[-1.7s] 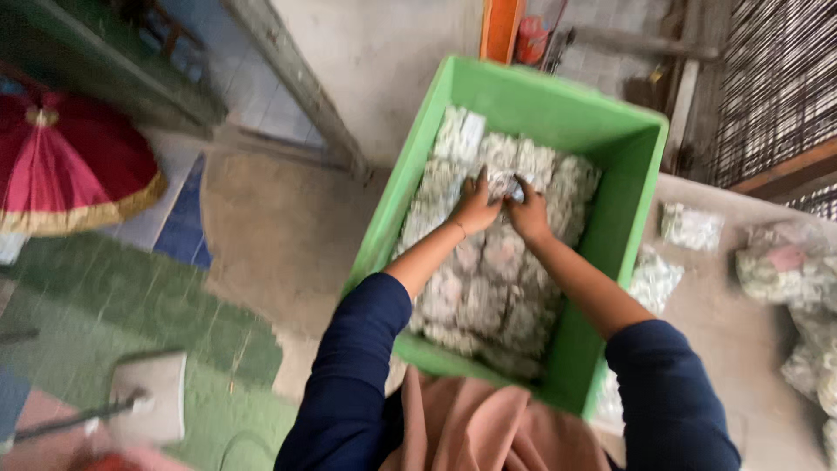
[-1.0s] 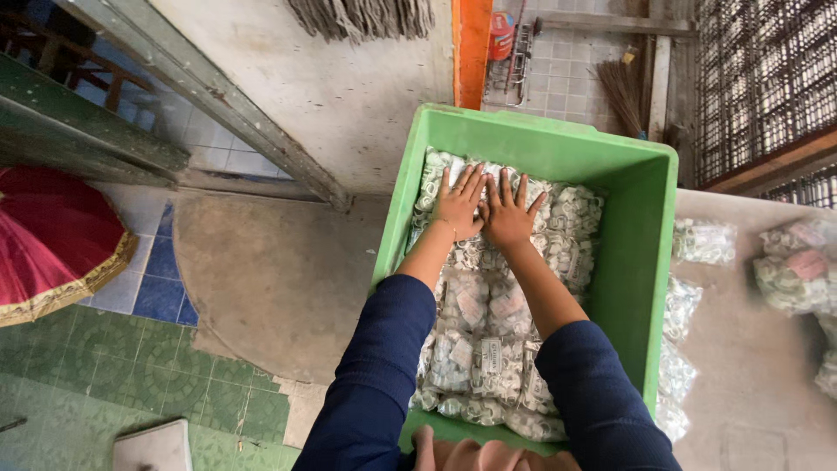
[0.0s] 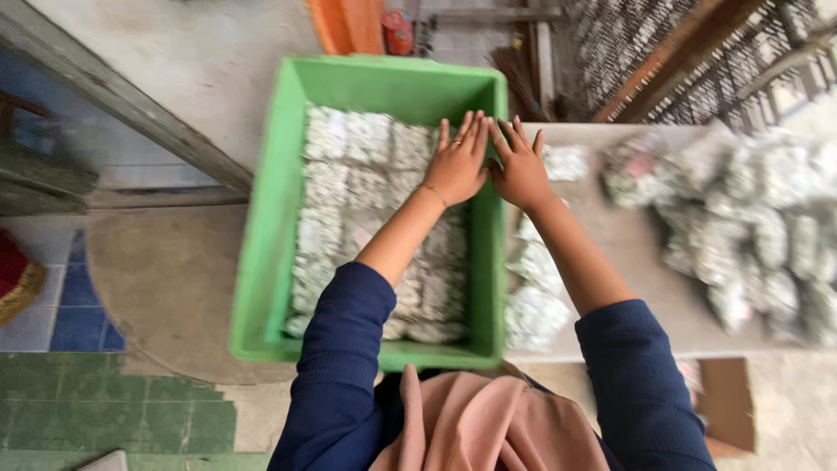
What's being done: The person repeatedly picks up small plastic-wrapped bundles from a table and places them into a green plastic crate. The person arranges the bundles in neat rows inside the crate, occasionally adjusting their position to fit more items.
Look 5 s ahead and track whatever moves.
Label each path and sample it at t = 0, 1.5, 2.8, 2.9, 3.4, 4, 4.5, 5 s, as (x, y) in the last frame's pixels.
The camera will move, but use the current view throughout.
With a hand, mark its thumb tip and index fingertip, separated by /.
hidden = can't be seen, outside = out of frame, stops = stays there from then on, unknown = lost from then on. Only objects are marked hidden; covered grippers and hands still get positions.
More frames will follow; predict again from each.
clear bag of white clips: (539, 268) (600, 270) (635, 261) (632, 254) (568, 209) (408, 153) (385, 148) (391, 125)
left hand: (492, 173)/(495, 113) (605, 283)/(602, 265) (658, 264)/(624, 252) (653, 253)/(618, 248) (594, 232)/(564, 215) (403, 156)/(423, 166) (390, 138)/(382, 159) (395, 129)/(369, 109)
right hand: (487, 167)/(485, 122) (598, 277)/(601, 263) (658, 261)/(682, 247) (651, 258)/(700, 240) (611, 210)/(608, 187) (399, 168)/(413, 134) (379, 156)/(398, 129) (386, 121)/(391, 101)

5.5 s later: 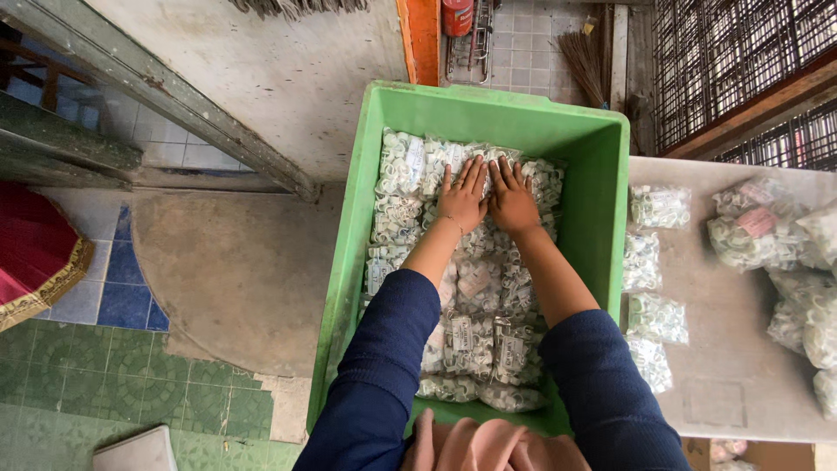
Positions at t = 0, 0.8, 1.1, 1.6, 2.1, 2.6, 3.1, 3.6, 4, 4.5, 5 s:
clear bag of white clips: (658, 318) (658, 318) (658, 318) (658, 318) (685, 327) (816, 327) (797, 302) (642, 241) (540, 231) (526, 214) (539, 184)
left hand: (496, 193)/(495, 153) (530, 208)/(539, 159) (683, 257)/(719, 197) (710, 374)/(707, 318) (709, 352)/(712, 320) outside outside (704, 280)/(667, 248) (593, 274)/(565, 232) (524, 259)/(500, 197) (518, 210)/(545, 165)
right hand: (485, 189)/(483, 152) (552, 194)/(518, 165) (706, 235)/(682, 190) (700, 359)/(689, 305) (708, 354)/(715, 309) (836, 324)/(830, 309) (806, 314)/outside (654, 231)/(669, 216) (551, 216)/(580, 205) (533, 234)/(537, 198) (537, 200)/(558, 163)

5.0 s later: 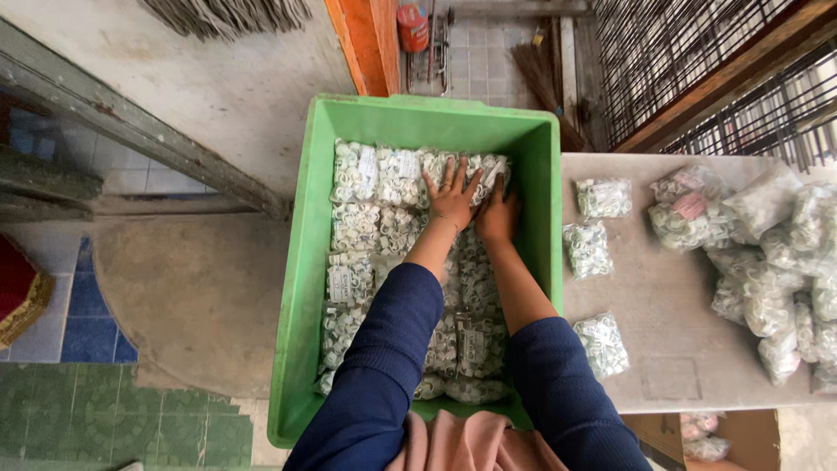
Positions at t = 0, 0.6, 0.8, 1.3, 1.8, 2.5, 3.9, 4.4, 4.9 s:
clear bag of white clips: (600, 345) (600, 345) (600, 345) (600, 345) (600, 345) (600, 345) (757, 370) (683, 321) (478, 246)
left hand: (469, 201)/(489, 157) (471, 198)/(485, 157) (466, 218)/(468, 162) (459, 218)/(474, 158) (507, 205)/(527, 143) (652, 352)/(681, 300) outside/(812, 390) (749, 392)/(715, 364) (486, 280)/(453, 259)
right hand: (486, 191)/(502, 155) (463, 197)/(498, 167) (466, 197)/(498, 166) (467, 203)/(479, 171) (506, 205)/(506, 153) (638, 344)/(654, 298) (831, 388)/(831, 378) (742, 348)/(757, 321) (492, 249)/(493, 245)

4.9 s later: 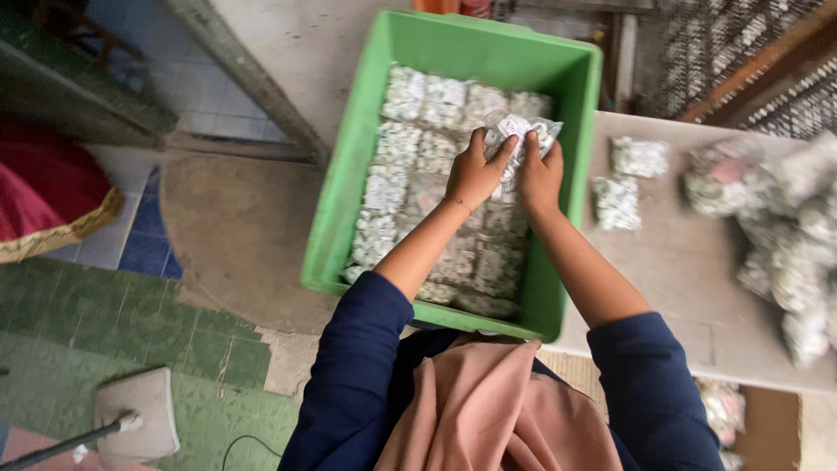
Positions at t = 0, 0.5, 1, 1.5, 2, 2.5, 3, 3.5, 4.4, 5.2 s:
clear bag of white clips: (519, 144) (405, 129) (397, 132) (401, 139) (400, 138) (391, 146) stops
clear bag of white clips: (616, 203) (616, 203) (616, 203) (616, 203) (616, 203) (616, 203) (616, 203) (620, 200) (664, 208) (715, 180)
left hand: (525, 137)/(496, 137) (396, 126)/(376, 122) (383, 174)/(389, 116) (397, 159)/(396, 121) (399, 155)/(395, 122) (403, 158)/(405, 122) (615, 154)/(632, 109) (662, 214)/(646, 180) (715, 201)/(686, 181) (765, 173)/(748, 165)
right hand: (533, 126)/(534, 132) (399, 131)/(415, 111) (385, 135)/(414, 102) (389, 155)/(389, 127) (393, 156)/(392, 131) (425, 149)/(420, 113) (624, 152)/(624, 108) (657, 209)/(672, 185) (679, 195)/(679, 192) (731, 179)/(745, 168)

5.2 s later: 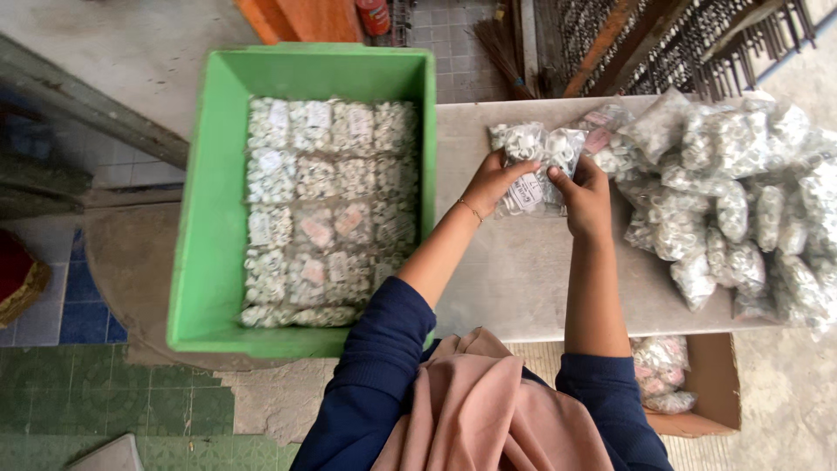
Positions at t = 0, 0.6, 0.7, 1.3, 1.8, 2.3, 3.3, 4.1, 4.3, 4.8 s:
clear bag of white clips: (539, 164) (321, 168) (303, 185) (296, 175) (306, 178) stops
clear bag of white clips: (501, 135) (501, 135) (501, 135) (501, 135) (501, 135) (501, 135) (501, 135) (501, 135) (501, 135) (519, 138)
left hand: (556, 156)/(550, 148) (289, 162)/(285, 176) (272, 165)/(270, 174) (283, 179)/(262, 160) (300, 191)/(293, 151) (306, 189)/(297, 151) (335, 170)/(318, 132) (531, 176)/(538, 131) (538, 172)/(544, 134) (536, 136)/(522, 114)
right hand: (540, 163)/(553, 150) (288, 168)/(313, 163) (270, 167)/(306, 168) (266, 167)/(302, 139) (289, 187)/(284, 155) (297, 189)/(296, 158) (336, 170)/(320, 137) (535, 172)/(530, 130) (539, 170)/(535, 131) (524, 149)/(530, 126)

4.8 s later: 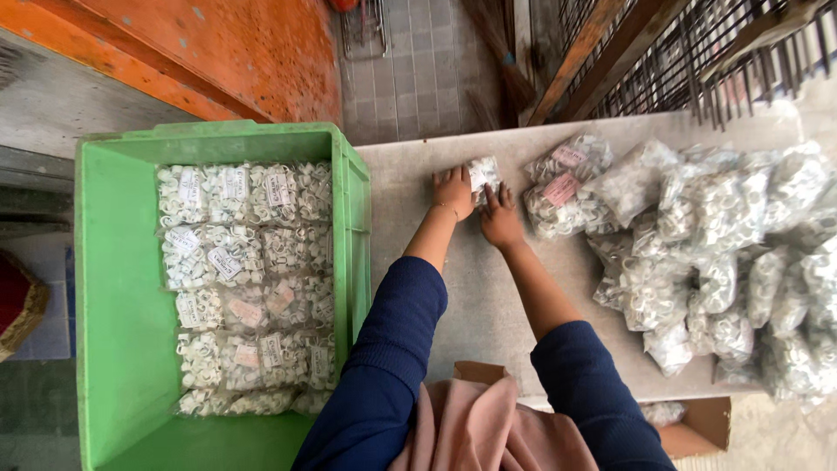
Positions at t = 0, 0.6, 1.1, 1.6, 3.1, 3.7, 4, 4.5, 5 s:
clear bag of white clips: (476, 178) (477, 221) (482, 247) (297, 275) (269, 251) stops
left hand: (485, 193)/(470, 162) (503, 226)/(484, 223) (488, 291)/(476, 259) (232, 342)/(247, 303) (250, 277)/(240, 238) (250, 273)/(246, 235) (241, 274)/(243, 236) (369, 296)/(358, 254) (605, 390)/(641, 342)
right hand: (473, 206)/(480, 175) (471, 213)/(488, 204) (500, 259)/(486, 262) (268, 308)/(274, 296) (229, 286)/(236, 246) (241, 284)/(244, 250) (256, 298)/(254, 257) (390, 332)/(351, 292) (605, 395)/(621, 355)

